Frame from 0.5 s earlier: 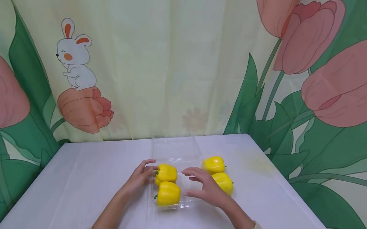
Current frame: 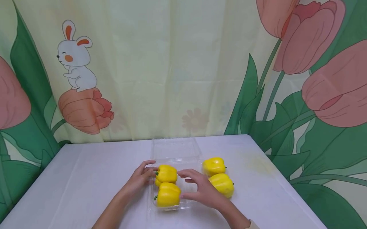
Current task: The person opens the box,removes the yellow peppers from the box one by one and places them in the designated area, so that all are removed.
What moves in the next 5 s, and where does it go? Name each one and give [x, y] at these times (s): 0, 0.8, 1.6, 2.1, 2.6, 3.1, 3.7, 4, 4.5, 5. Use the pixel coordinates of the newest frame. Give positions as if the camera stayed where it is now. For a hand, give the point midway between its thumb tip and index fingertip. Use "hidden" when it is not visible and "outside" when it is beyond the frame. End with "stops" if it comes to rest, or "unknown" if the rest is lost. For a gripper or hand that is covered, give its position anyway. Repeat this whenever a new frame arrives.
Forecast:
yellow bell pepper: [169, 195] [169, 195] [169, 195] [168, 195] [168, 195] [170, 195] [172, 194] [172, 194] [173, 193] [175, 190]
right hand: [179, 184] [174, 188] [171, 192] [170, 193] [170, 193] [173, 193] [175, 192] [176, 192] [177, 191] [180, 188]

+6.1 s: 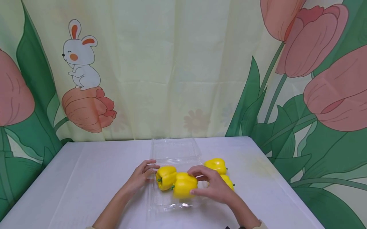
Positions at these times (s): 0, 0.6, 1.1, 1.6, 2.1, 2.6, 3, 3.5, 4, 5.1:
yellow bell pepper: [185, 185] [192, 181] [195, 179] [199, 177] [203, 173] [210, 169] [214, 166] [219, 164] [224, 163] [231, 161]
right hand: [190, 183] [197, 179] [201, 177] [205, 175] [210, 171] [216, 168] [221, 165] [226, 162] [230, 161] [238, 159]

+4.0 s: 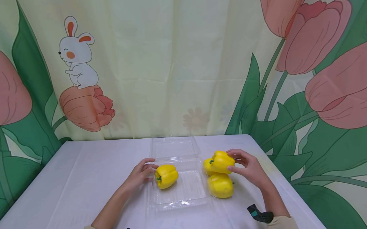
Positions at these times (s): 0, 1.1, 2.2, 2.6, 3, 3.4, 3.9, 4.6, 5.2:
yellow bell pepper: [223, 162] [231, 160] [238, 161] [239, 163] [239, 164] [238, 164] stops
right hand: [230, 160] [237, 158] [245, 159] [246, 160] [246, 162] stops

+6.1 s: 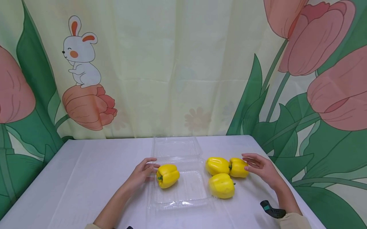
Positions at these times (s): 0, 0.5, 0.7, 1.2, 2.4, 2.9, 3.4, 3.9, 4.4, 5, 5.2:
right hand: [246, 161] [244, 162] [242, 162] [238, 163] [226, 163] [221, 164] [216, 166] [211, 168] [207, 168] [202, 169] [201, 169]

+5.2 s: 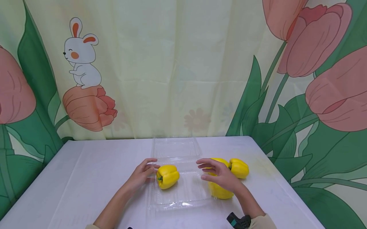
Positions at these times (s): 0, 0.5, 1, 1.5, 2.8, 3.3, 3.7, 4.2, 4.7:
right hand: [201, 170] [198, 170] [196, 171] [193, 171] [186, 173] [183, 173] [181, 174] [179, 174] [177, 175]

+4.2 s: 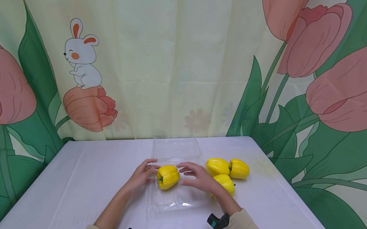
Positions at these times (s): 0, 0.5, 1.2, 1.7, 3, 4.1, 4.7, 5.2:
yellow bell pepper: [168, 177] [168, 177] [167, 179] [167, 179] [167, 179] [168, 176] [170, 172] [176, 168]
right hand: [180, 174] [177, 175] [177, 177] [175, 175] [170, 179] [171, 175] [174, 171] [180, 168]

